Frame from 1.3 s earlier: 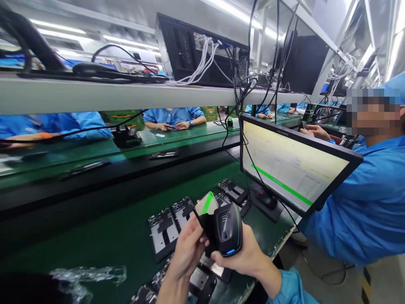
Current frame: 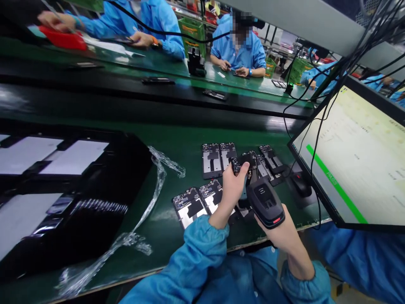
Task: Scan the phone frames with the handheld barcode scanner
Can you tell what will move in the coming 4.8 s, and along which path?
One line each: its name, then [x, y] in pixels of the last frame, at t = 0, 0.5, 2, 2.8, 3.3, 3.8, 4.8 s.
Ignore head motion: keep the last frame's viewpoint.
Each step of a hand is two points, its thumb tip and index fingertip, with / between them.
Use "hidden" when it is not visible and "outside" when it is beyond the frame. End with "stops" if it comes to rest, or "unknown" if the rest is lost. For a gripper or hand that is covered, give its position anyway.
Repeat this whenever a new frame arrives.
black handheld barcode scanner: [266, 203] [254, 202] [262, 215] hidden hidden [292, 207] [307, 204]
black phone frame: [244, 173] [250, 170] [242, 169] [262, 201] [279, 226] stops
flat grey phone battery: [76, 157] [76, 157] [76, 157] [76, 157] [86, 153] [257, 174] [288, 206]
left hand: [247, 162]/[244, 162] [240, 165]/[241, 175] [250, 165]/[238, 162] unknown
right hand: [259, 217]/[263, 218] [249, 221]/[248, 211] [251, 227]/[253, 216] unknown

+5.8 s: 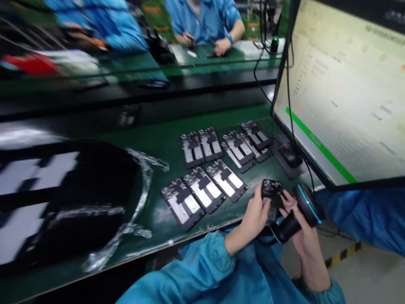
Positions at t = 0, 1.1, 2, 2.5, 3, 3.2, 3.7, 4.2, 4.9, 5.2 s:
black handheld barcode scanner: [306, 207] [302, 178] [258, 178] [224, 177] [226, 194] [229, 188] [223, 184] [206, 176] [207, 177] [210, 178]
black phone frame: [271, 198] [237, 98] [241, 98] [241, 98] [241, 98] [241, 98] hidden hidden hidden hidden
black phone frame: [152, 84] [152, 84] [136, 94] [176, 133] [209, 157] [209, 159] [204, 155] [193, 150] stops
left hand: [268, 201]/[264, 181] [243, 112]/[237, 100] [126, 96]/[156, 96] [165, 131]/[184, 112] [213, 143]/[216, 145] [211, 143]/[212, 140] [195, 140]/[206, 144] [186, 143]/[195, 154] [188, 146]/[189, 159] [188, 146]/[190, 159]
right hand: [294, 211]/[293, 199] [288, 179]/[286, 176] unknown

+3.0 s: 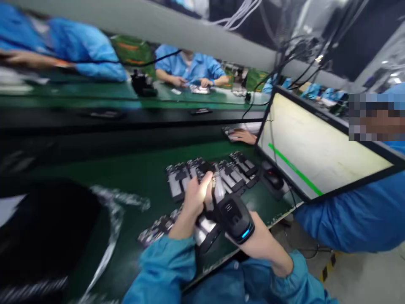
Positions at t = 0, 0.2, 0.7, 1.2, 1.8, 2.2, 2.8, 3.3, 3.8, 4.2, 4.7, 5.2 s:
black handheld barcode scanner: [234, 218] [234, 212] [228, 210] [216, 202] [219, 203] [222, 204] [219, 218] [219, 226] [246, 198] [269, 197] [272, 190] [270, 189]
black phone frame: [210, 186] [211, 187] [207, 184] [197, 180] [196, 182] [198, 182] [201, 183] [206, 183] [222, 205] [253, 215] [257, 213] [257, 213]
left hand: [213, 173]/[213, 174] [212, 172]/[210, 170] [197, 171]/[204, 174] [189, 174]/[195, 185] [191, 177]/[191, 190] [193, 177]/[192, 190] [196, 175]/[195, 186] [201, 174]/[198, 181] [222, 174]/[215, 172] [255, 199]/[249, 181] [190, 192]/[194, 188] outside
right hand: [232, 238]/[233, 228] [227, 228]/[232, 227] [219, 230]/[223, 221] [204, 225]/[207, 217] [204, 228]/[211, 221] [207, 227]/[214, 221] [213, 242]/[211, 233] [211, 248]/[208, 239] [236, 215]/[239, 206] [265, 208]/[262, 202] [265, 195]/[260, 190] [264, 192]/[259, 193]

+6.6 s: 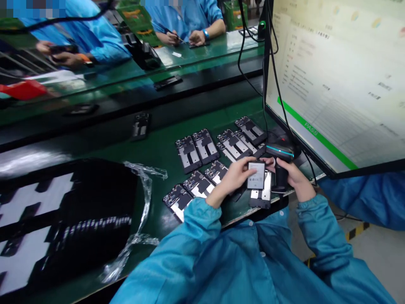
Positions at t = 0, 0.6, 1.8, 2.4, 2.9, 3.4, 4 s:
black handheld barcode scanner: [280, 155] [297, 170] [259, 169] [239, 187] [232, 193] [216, 188] [199, 185]
black phone frame: [261, 190] [264, 188] [219, 98] stops
black phone frame: [140, 126] [140, 126] [146, 125] [222, 154] [219, 159] [222, 159] [218, 159]
flat grey phone battery: [256, 176] [265, 191] [220, 100] stops
left hand: [254, 169]/[255, 159] [264, 199]/[261, 178] [124, 95]/[145, 108] [189, 139]/[209, 132] [193, 144]/[203, 145] [189, 149]/[193, 148] [169, 151]/[184, 152]
right hand: [275, 160]/[268, 164] [284, 175]/[279, 171] [247, 185]/[244, 180] [232, 208]/[236, 211] [228, 209]/[229, 215] [201, 206]/[214, 201] [188, 205]/[193, 194]

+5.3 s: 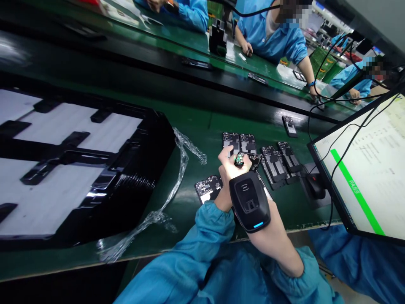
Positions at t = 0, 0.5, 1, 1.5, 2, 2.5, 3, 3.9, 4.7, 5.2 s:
black handheld barcode scanner: [249, 201] [247, 199] [286, 191] [332, 223] [321, 220] [314, 224] [313, 223] [310, 223] [322, 196] [315, 196]
black phone frame: [247, 164] [245, 163] [264, 197] [296, 202] [293, 206] [294, 203] [296, 204] [296, 204] [286, 210] [286, 210]
left hand: [246, 157]/[231, 147] [247, 158]/[233, 147] [266, 185]/[264, 161] [301, 188]/[295, 175] [291, 207]/[296, 190] [293, 211]/[295, 198] [291, 210]/[297, 194] [294, 203]/[294, 190] [247, 190]/[245, 178] [14, 135]/[17, 126]
right hand: [242, 217]/[239, 197] [237, 214]/[236, 194] [280, 205]/[280, 193] [323, 227]/[315, 213] [313, 227]/[308, 215] [305, 232]/[303, 218] [306, 231]/[303, 216] [305, 230]/[301, 215] [320, 204]/[306, 199] unknown

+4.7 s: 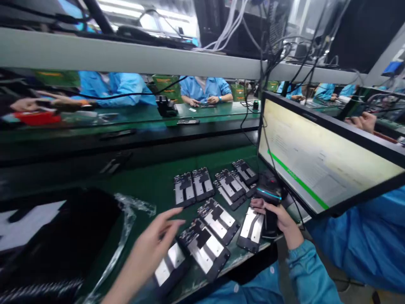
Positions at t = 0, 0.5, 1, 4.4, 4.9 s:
black handheld barcode scanner: [270, 193] [266, 195] [263, 198] [220, 223] [230, 233]
black phone frame: [117, 133] [117, 133] [117, 133] hidden [216, 197]
flat grey phone battery: hidden outside hidden [232, 147] [232, 147]
left hand: [181, 220]/[183, 209] outside unknown

